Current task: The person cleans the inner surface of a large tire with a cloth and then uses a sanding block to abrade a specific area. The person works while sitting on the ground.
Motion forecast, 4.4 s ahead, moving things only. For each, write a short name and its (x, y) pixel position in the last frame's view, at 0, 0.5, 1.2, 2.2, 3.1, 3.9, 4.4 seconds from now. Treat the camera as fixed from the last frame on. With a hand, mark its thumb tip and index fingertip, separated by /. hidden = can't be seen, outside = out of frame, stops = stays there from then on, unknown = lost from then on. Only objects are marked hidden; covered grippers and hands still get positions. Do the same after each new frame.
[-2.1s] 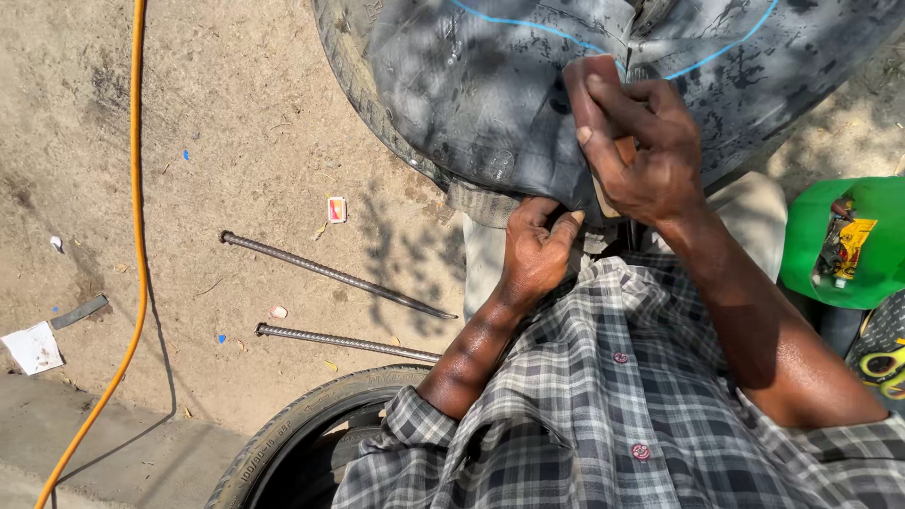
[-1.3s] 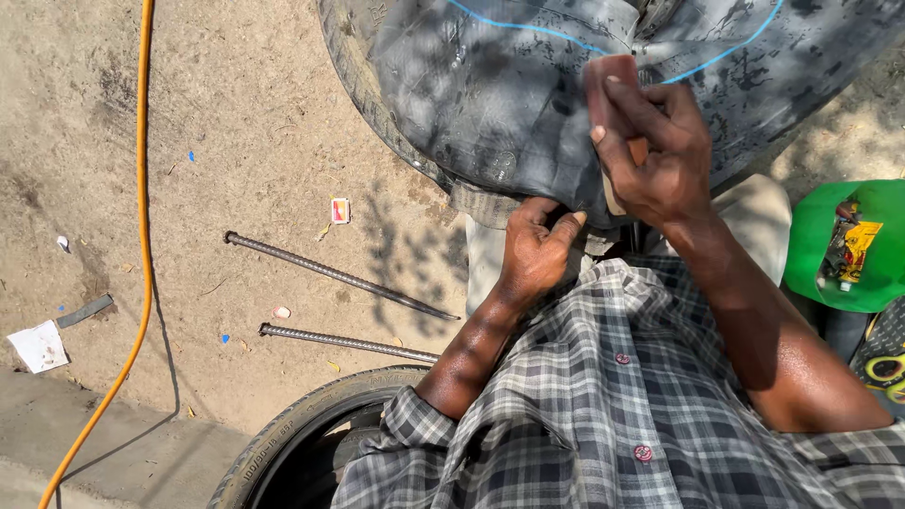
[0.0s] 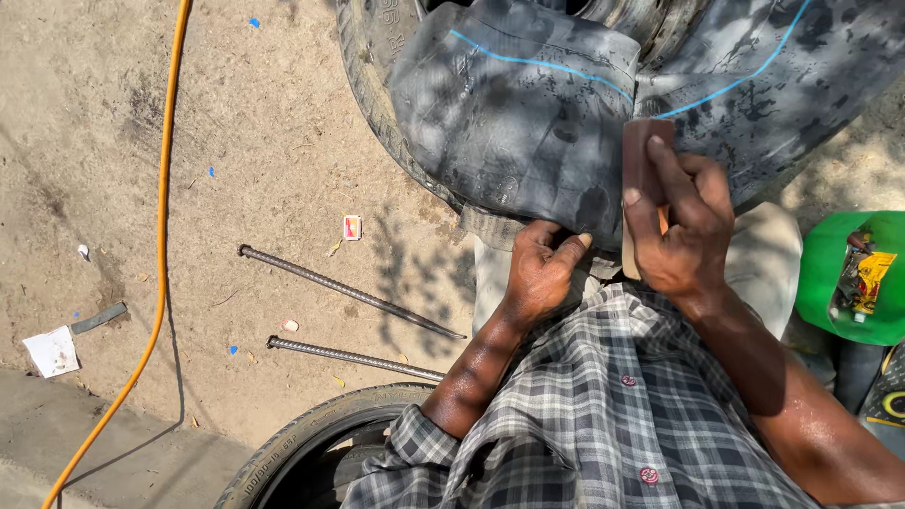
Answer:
reddish-brown sanding block: (648, 195) (625, 229) (663, 209) (589, 168) (570, 142) (578, 151) (584, 115)
gray rubber inner tube with blue stripe: (619, 105) (624, 94) (629, 117) (610, 113) (619, 107) (614, 100) (620, 79)
right hand: (614, 190)/(634, 140) (618, 217)/(631, 169) (627, 197)/(647, 147) (597, 203)/(592, 162) (591, 183)/(587, 143) (596, 200)/(591, 160) (597, 172)/(596, 128)

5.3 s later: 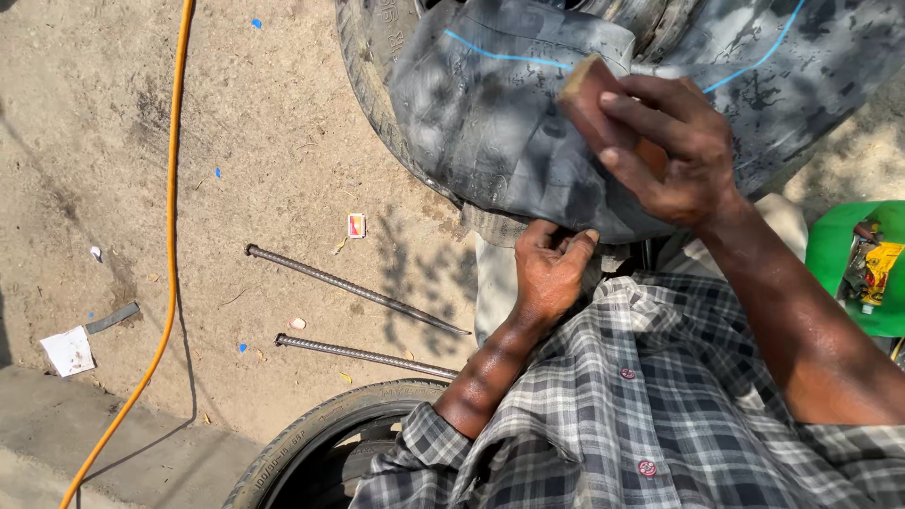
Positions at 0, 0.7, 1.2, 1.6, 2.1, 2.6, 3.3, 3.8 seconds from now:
reddish-brown sanding block: (617, 119) (568, 151) (570, 132) (569, 133) (636, 133) (677, 190) (603, 196) (606, 183)
gray rubber inner tube with blue stripe: (619, 102) (609, 104) (607, 95) (612, 96) (618, 104) (626, 123) (618, 118) (608, 109)
right hand: (605, 164)/(607, 119) (586, 184)/(580, 145) (593, 178)/(589, 135) (588, 185)/(579, 144) (610, 180)/(608, 140) (644, 198)/(662, 146) (609, 236)/(606, 204) (607, 222)/(606, 189)

